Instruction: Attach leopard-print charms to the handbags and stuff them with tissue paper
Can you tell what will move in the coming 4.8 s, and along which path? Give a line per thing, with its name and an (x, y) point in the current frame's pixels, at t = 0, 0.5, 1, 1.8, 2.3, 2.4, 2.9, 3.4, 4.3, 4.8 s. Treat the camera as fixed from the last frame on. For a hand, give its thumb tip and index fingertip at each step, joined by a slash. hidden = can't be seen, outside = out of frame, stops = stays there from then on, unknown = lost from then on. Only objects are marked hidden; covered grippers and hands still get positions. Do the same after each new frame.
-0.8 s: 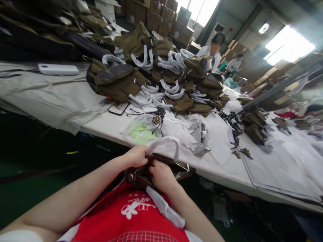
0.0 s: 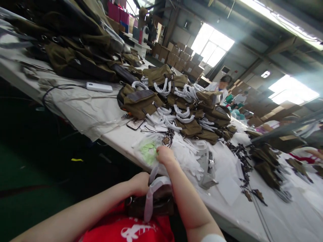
olive-brown handbag with white-wrapped handles: (156, 200) (154, 201) (159, 200) (165, 202) (168, 195) (164, 199) (174, 197) (173, 197) (167, 195) (171, 195)
small green packet: (155, 152) (159, 151) (158, 181) hidden hidden hidden hidden hidden hidden hidden
right hand: (159, 155)/(157, 153) (159, 151)/(159, 151) (164, 182)/(161, 182) (168, 197)/(166, 193) (158, 196)/(153, 194) (152, 199)/(147, 198) (164, 189)/(162, 195) (172, 184)/(171, 174) (202, 183)/(199, 179) (203, 187)/(199, 186)

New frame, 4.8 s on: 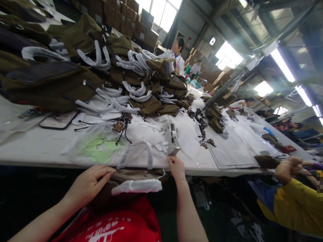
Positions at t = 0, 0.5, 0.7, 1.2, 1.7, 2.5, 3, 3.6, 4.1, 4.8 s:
olive-brown handbag with white-wrapped handles: (132, 184) (132, 185) (132, 186) (133, 185) (131, 184) (124, 181) (120, 188) (118, 189) (112, 193) (112, 194)
left hand: (114, 173)/(115, 174) (113, 175)/(114, 177) (112, 177)/(113, 178) (112, 178)/(114, 177) (111, 178)/(114, 176) (107, 178)/(109, 182) (108, 179)/(111, 181) (109, 179)/(112, 181) (100, 174)/(102, 179) (100, 172)/(104, 178)
right hand: (168, 159)/(166, 159) (168, 157)/(166, 157) (169, 158)/(168, 158) (173, 158)/(173, 157) (195, 153)/(197, 153) (136, 161)/(135, 160) (136, 158)/(139, 158) (129, 167)/(124, 160) (111, 174)/(111, 182) (107, 178)/(106, 185)

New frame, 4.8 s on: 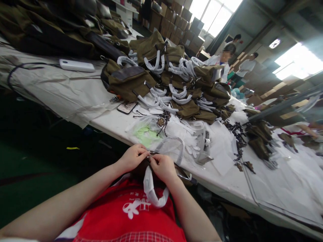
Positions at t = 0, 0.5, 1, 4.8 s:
olive-brown handbag with white-wrapped handles: (154, 173) (158, 168) (156, 168) (175, 152)
right hand: (152, 159)/(150, 164) (149, 158)/(149, 159) (155, 158)/(154, 157) (253, 96)/(264, 88)

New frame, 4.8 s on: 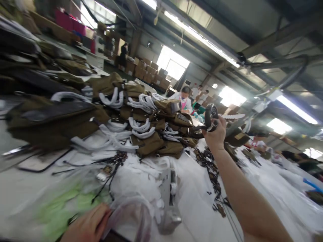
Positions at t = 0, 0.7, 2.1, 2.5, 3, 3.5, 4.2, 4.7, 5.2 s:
olive-brown handbag with white-wrapped handles: (121, 234) outside outside outside outside outside outside outside outside
bunch of coiled dark straps: (211, 118) (111, 162) stops
left hand: (107, 217)/(107, 216) outside outside outside outside outside outside outside (89, 172)/(86, 172)
right hand: (203, 129)/(208, 122) (106, 182)/(108, 170) outside outside outside outside outside outside outside

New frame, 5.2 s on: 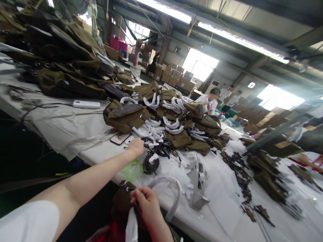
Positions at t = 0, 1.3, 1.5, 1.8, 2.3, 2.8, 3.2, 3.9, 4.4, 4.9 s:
olive-brown handbag with white-wrapped handles: (139, 212) (138, 223) (138, 227) (139, 226) (138, 225) (136, 226) (140, 223) (140, 226) (140, 228) (140, 223)
left hand: (146, 148)/(144, 148) (130, 192)/(138, 185) (133, 189)/(136, 188) (131, 187)/(135, 181) (134, 188)/(135, 190) (138, 204)/(141, 210) (138, 196)/(139, 201) (138, 198)/(135, 200) (139, 197)/(136, 203) (139, 195)/(136, 203)
right hand: (135, 189)/(132, 197) (133, 191)/(130, 198) (134, 192)/(131, 198) (134, 192)/(131, 198) (134, 192)/(130, 198) (156, 176)/(147, 180) (144, 190)/(143, 186) (139, 199)/(141, 197) (138, 201)/(137, 200) (140, 199)/(136, 198)

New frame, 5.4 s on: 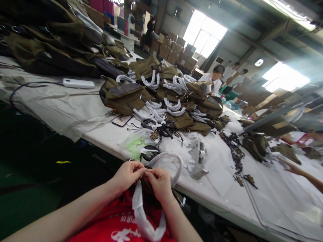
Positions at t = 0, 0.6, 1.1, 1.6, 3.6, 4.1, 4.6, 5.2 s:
olive-brown handbag with white-wrapped handles: (150, 188) (148, 191) (148, 185) (152, 183) (144, 190) (154, 183) (155, 181) (153, 178)
left hand: (149, 170)/(144, 175) (149, 167)/(147, 172) (144, 154)/(143, 156) (147, 146)/(141, 147) (148, 177)/(150, 182) (134, 173)/(147, 171) unknown
right hand: (147, 173)/(143, 175) (152, 168)/(148, 172) (154, 176)/(154, 173) (159, 196)/(158, 195) (167, 180)/(164, 179) (176, 174)/(174, 174) (183, 164)/(181, 167) (183, 164)/(180, 165)

